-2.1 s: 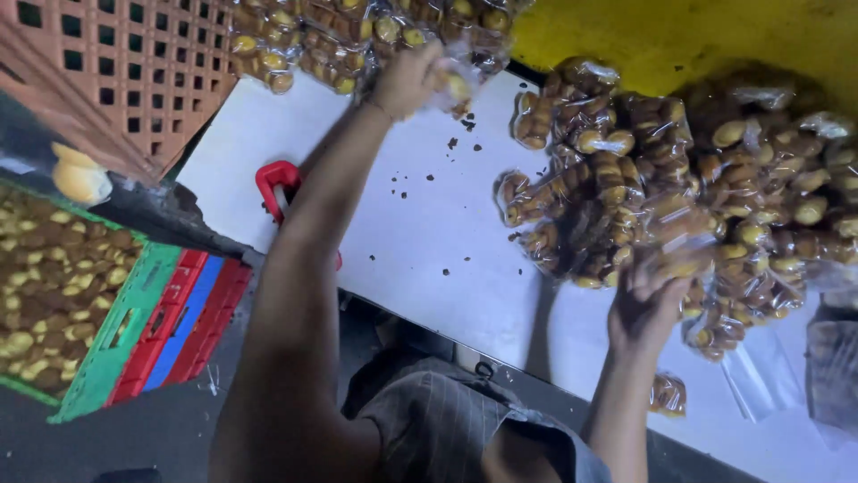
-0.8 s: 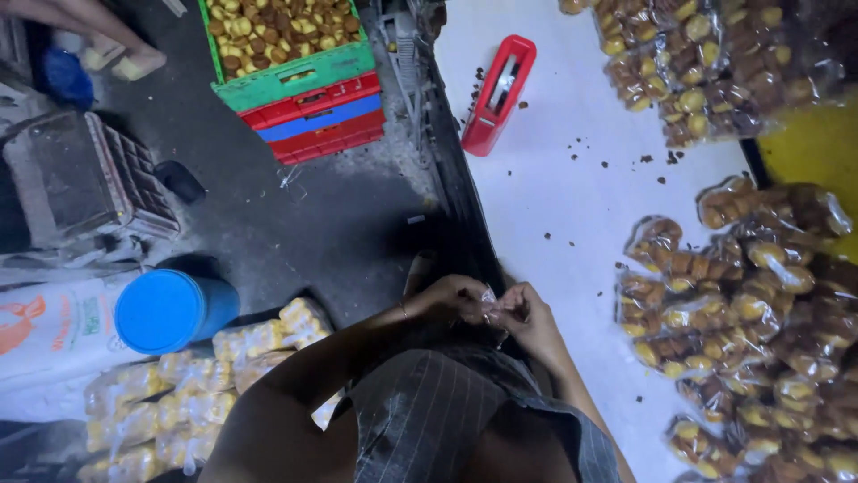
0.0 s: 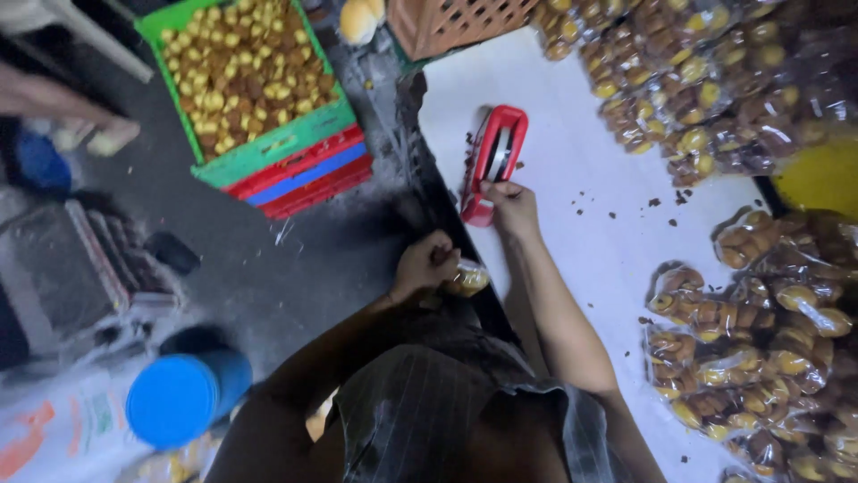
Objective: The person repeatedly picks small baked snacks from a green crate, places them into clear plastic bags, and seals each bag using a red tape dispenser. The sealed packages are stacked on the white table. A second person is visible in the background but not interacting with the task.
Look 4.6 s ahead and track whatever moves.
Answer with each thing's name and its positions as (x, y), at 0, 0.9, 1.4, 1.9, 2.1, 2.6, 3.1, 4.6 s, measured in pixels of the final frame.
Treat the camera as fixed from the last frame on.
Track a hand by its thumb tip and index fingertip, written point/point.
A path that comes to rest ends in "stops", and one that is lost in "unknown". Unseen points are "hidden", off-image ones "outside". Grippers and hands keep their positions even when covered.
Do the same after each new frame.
clear bag of baked snacks: (464, 278) (628, 141) hidden hidden hidden hidden hidden hidden
clear bag of baked snacks: hidden (587, 355) (640, 351) (567, 438) (539, 424) (510, 393) (474, 317) (722, 95)
left hand: (457, 258)/(448, 248) (621, 179)/(617, 168) (634, 308)/(639, 309) (584, 398)/(588, 395) (551, 396)/(546, 389) (507, 385)/(507, 361) (468, 299)/(460, 292) (770, 99)/(745, 79)
right hand: (484, 189)/(485, 195) (603, 361)/(619, 347) (632, 396)/(667, 383) (582, 431)/(584, 423) (559, 423)/(556, 415) (510, 395)/(516, 373) (485, 278)/(500, 272) outside

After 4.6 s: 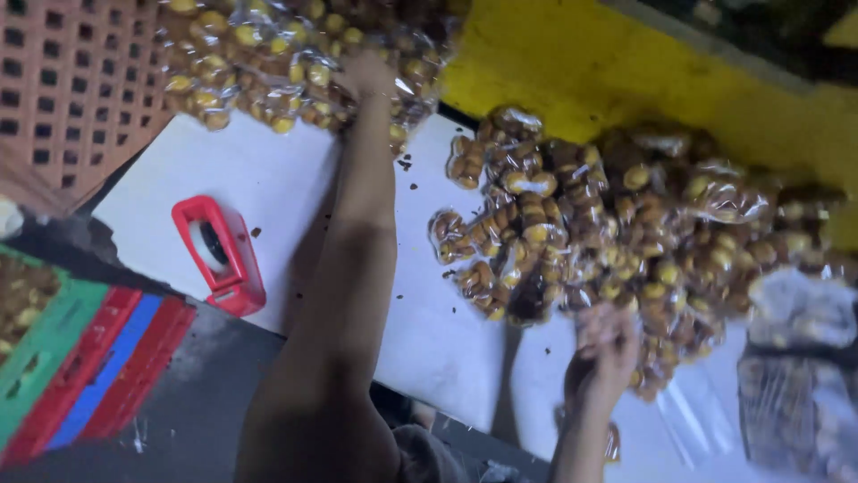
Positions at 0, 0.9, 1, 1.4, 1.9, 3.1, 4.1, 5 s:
clear bag of baked snacks: (603, 317) (457, 382) (441, 399) (440, 441) (386, 414) (265, 364) (392, 113) hidden
clear bag of baked snacks: hidden hidden hidden hidden hidden hidden (444, 368) (445, 418)
left hand: (397, 54)/(372, 50) (437, 366)/(433, 359) (427, 372)/(431, 370) (412, 429)/(416, 430) (393, 409)/(385, 396) (245, 352)/(236, 343) (406, 91)/(395, 102) (437, 391)/(439, 396)
right hand: (597, 331)/(617, 326) (474, 374)/(478, 351) (453, 375)/(457, 358) (458, 413)/(461, 419) (392, 382)/(383, 377) (232, 272)/(247, 279) (453, 366)/(458, 355) (447, 420)/(456, 411)

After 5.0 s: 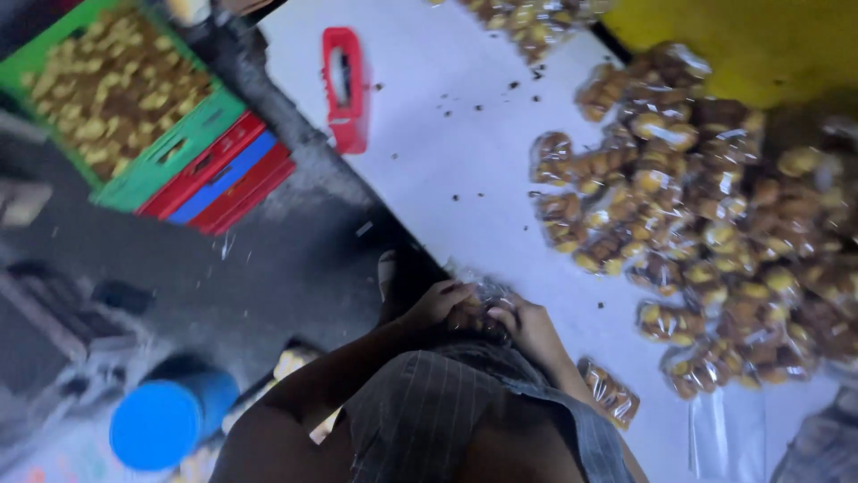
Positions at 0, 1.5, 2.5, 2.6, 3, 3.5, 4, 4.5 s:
clear bag of baked snacks: (479, 311) (381, 237) (396, 165) (431, 172) (534, 13) hidden hidden hidden
clear bag of baked snacks: hidden hidden hidden hidden (477, 267) (562, 208) (476, 307) (434, 293)
left hand: (481, 287)/(479, 295) (376, 230)/(371, 233) (395, 159)/(383, 162) (433, 169)/(426, 170) (528, 30)/(537, 7) (557, 179)/(562, 166) (478, 292)/(477, 285) (438, 285)/(435, 270)
right hand: (481, 308)/(491, 309) (387, 231)/(389, 233) (415, 171)/(415, 156) (445, 175)/(452, 162) (486, 265)/(497, 259) (586, 238)/(620, 214) (483, 287)/(479, 279) (445, 288)/(448, 271)

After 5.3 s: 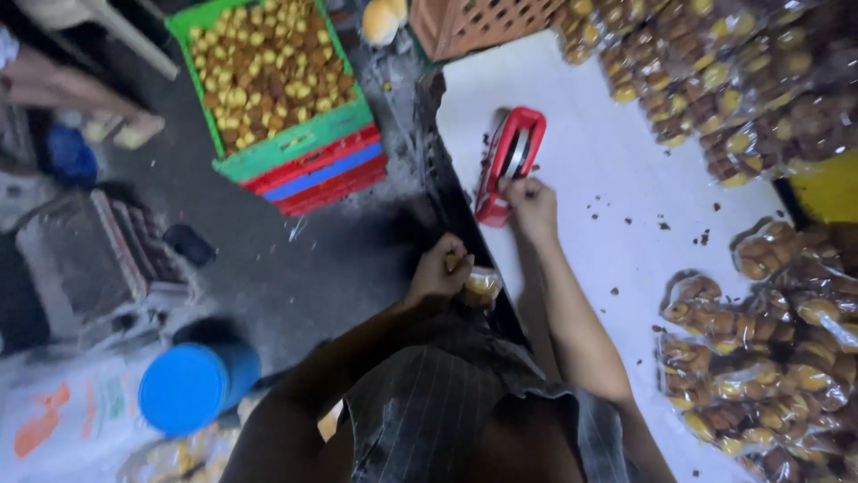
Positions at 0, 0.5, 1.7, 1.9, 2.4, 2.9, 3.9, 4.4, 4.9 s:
clear bag of baked snacks: (479, 284) (572, 250) hidden hidden hidden hidden hidden hidden hidden
clear bag of baked snacks: hidden hidden (547, 413) (541, 416) (510, 383) (469, 324) (468, 282) (548, 263) (619, 245)
left hand: (471, 258)/(457, 256) (580, 253)/(576, 249) (581, 402)/(583, 394) (560, 414)/(558, 405) (504, 394)/(505, 375) (450, 337)/(439, 335) (450, 265)/(440, 254) (555, 232)/(554, 219) unknown
right hand: (506, 186)/(509, 199) (593, 243)/(594, 238) (577, 436)/(571, 433) (566, 422)/(567, 416) (509, 395)/(514, 377) (450, 325)/(464, 320) (505, 230)/(505, 231) (562, 246)/(569, 235) unknown

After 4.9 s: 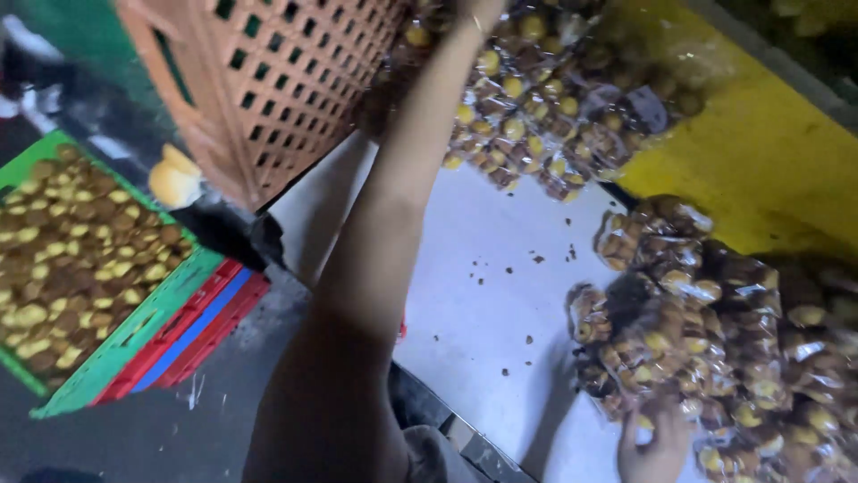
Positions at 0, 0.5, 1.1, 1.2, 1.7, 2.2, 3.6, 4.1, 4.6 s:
clear bag of baked snacks: (504, 276) (545, 229) stops
clear bag of baked snacks: hidden hidden (521, 466) (522, 474) outside outside (444, 327) (381, 112) hidden
clear bag of baked snacks: hidden hidden hidden hidden hidden hidden hidden (642, 352) (483, 278)

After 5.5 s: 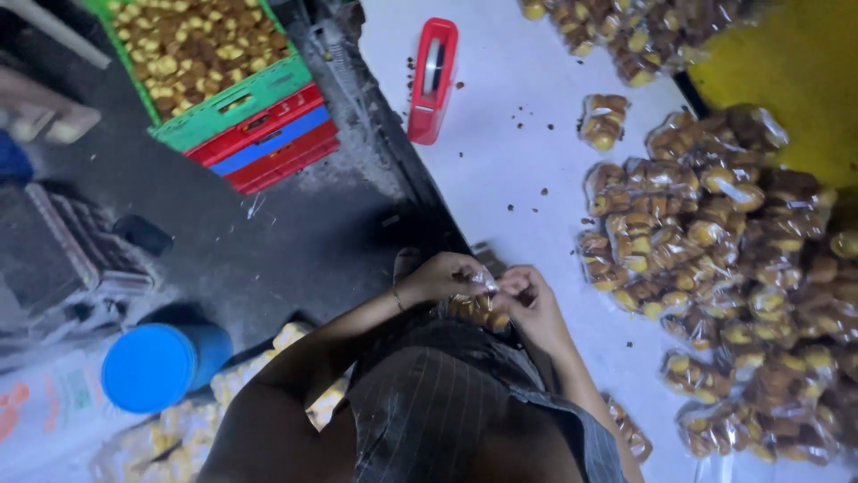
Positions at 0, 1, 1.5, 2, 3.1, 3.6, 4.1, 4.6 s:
clear bag of baked snacks: (481, 303) (404, 159) (516, 121) outside hidden hidden hidden hidden
clear bag of baked snacks: hidden hidden hidden (626, 191) (462, 272) (439, 246) (409, 175) (498, 69)
left hand: (486, 298)/(487, 280) (400, 134)/(391, 131) (540, 96)/(539, 91) outside (463, 259)/(467, 250) (437, 234)/(426, 238) (399, 153)/(389, 156) (490, 66)/(473, 79)
right hand: (493, 296)/(503, 278) (427, 139)/(428, 139) (501, 113)/(538, 104) (620, 178)/(624, 181) (477, 244)/(490, 246) (448, 231)/(449, 241) (424, 118)/(426, 124) (502, 78)/(509, 76)

